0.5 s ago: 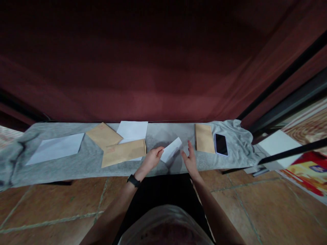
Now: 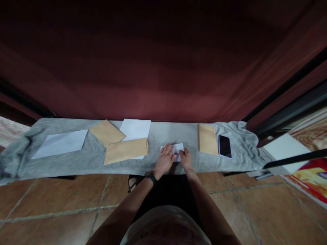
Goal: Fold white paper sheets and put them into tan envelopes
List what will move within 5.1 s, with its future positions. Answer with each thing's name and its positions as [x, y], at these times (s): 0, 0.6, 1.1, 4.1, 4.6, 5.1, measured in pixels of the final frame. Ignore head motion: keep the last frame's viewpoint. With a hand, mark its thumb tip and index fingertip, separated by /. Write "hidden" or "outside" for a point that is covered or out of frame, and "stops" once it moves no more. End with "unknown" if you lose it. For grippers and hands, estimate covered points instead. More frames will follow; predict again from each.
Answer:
tan envelope: [127, 150] [127, 150] [127, 150] [156, 172] [156, 181] [154, 173]
left hand: [173, 155]/[173, 147] [163, 160]/[160, 150] [155, 156]/[152, 148] [154, 179]/[164, 163] [154, 191]/[166, 176] [149, 179]/[160, 164]
right hand: [180, 150]/[178, 151] [181, 152]/[181, 145] [171, 157]/[173, 149] unknown

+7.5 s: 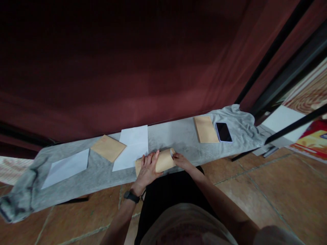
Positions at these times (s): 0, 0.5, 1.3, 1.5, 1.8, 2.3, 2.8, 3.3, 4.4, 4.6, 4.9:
tan envelope: [158, 162] [160, 161] [161, 159] [165, 150] [167, 144] stops
left hand: [162, 172]/[158, 151] [162, 170]/[161, 151] [162, 168]/[163, 150] [161, 161]/[154, 147] [169, 158]/[166, 154] [163, 156]/[161, 148] [172, 139]/[171, 132] [176, 146]/[176, 139] [182, 170]/[180, 157] stops

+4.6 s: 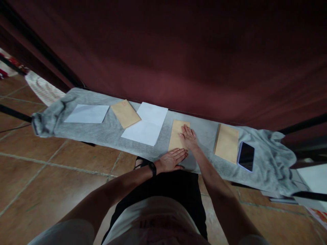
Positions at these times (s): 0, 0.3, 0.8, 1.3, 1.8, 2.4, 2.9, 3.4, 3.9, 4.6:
left hand: [183, 170]/[187, 156] [183, 168]/[187, 156] [182, 167]/[185, 157] [182, 167]/[185, 157] [182, 167]/[186, 157] [181, 166]/[185, 157] [181, 165]/[184, 158] [181, 163]/[184, 159] [183, 152]/[185, 146] [186, 146]/[189, 138]
right hand: [181, 135]/[183, 128] [181, 139]/[181, 131] [181, 147]/[178, 139] [181, 148]/[178, 140] [181, 135]/[181, 128] [180, 141]/[180, 133] [181, 149]/[179, 141] [183, 157]/[180, 149] [185, 160]/[180, 154] [186, 160]/[181, 155]

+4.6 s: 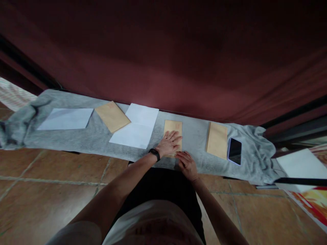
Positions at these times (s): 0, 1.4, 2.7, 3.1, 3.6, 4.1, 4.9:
left hand: [178, 146]/[181, 138] [178, 148]/[181, 139] [167, 158]/[172, 155] [167, 158]/[170, 155] [167, 158]/[170, 156] [176, 144]/[177, 137] [179, 142]/[183, 136]

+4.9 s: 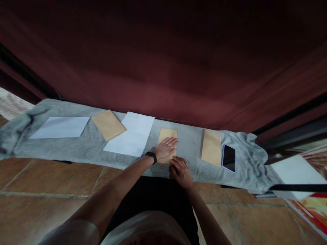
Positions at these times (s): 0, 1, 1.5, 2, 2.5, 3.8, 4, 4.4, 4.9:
left hand: [174, 150]/[178, 143] [172, 167]/[175, 158] [167, 167]/[173, 162] [166, 167]/[171, 163] [165, 166]/[170, 162] [163, 162]/[166, 161] stops
right hand: [172, 168]/[170, 161] [174, 168]/[171, 165] [174, 168]/[171, 165] [174, 168]/[171, 165] [174, 165]/[172, 164] [172, 169]/[168, 161] [166, 174]/[164, 164] [172, 167]/[169, 160] [172, 145]/[172, 138]

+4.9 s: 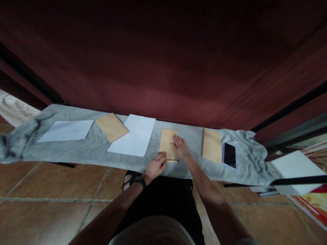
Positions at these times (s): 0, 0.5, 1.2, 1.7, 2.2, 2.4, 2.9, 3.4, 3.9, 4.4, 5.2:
tan envelope: [169, 144] [169, 145] [168, 144] [168, 145] [169, 145] [169, 145] [175, 138] [178, 147] [170, 148] stops
left hand: [165, 162]/[168, 160] [167, 164]/[170, 158] [168, 166]/[171, 162] [167, 164]/[171, 160] [164, 159]/[165, 154] [162, 160]/[162, 150] [171, 155]/[170, 149] [173, 156]/[171, 152] [161, 160]/[162, 150] [176, 148]/[179, 141] [172, 160]/[175, 152]
right hand: [173, 145]/[173, 138] [172, 145]/[172, 138] [173, 160]/[168, 155] [174, 162]/[170, 159] [171, 168]/[167, 161] [168, 169]/[167, 161] [174, 159]/[172, 153] [178, 163]/[177, 165] [173, 169]/[172, 160] [173, 168]/[172, 158] [174, 170]/[171, 161]

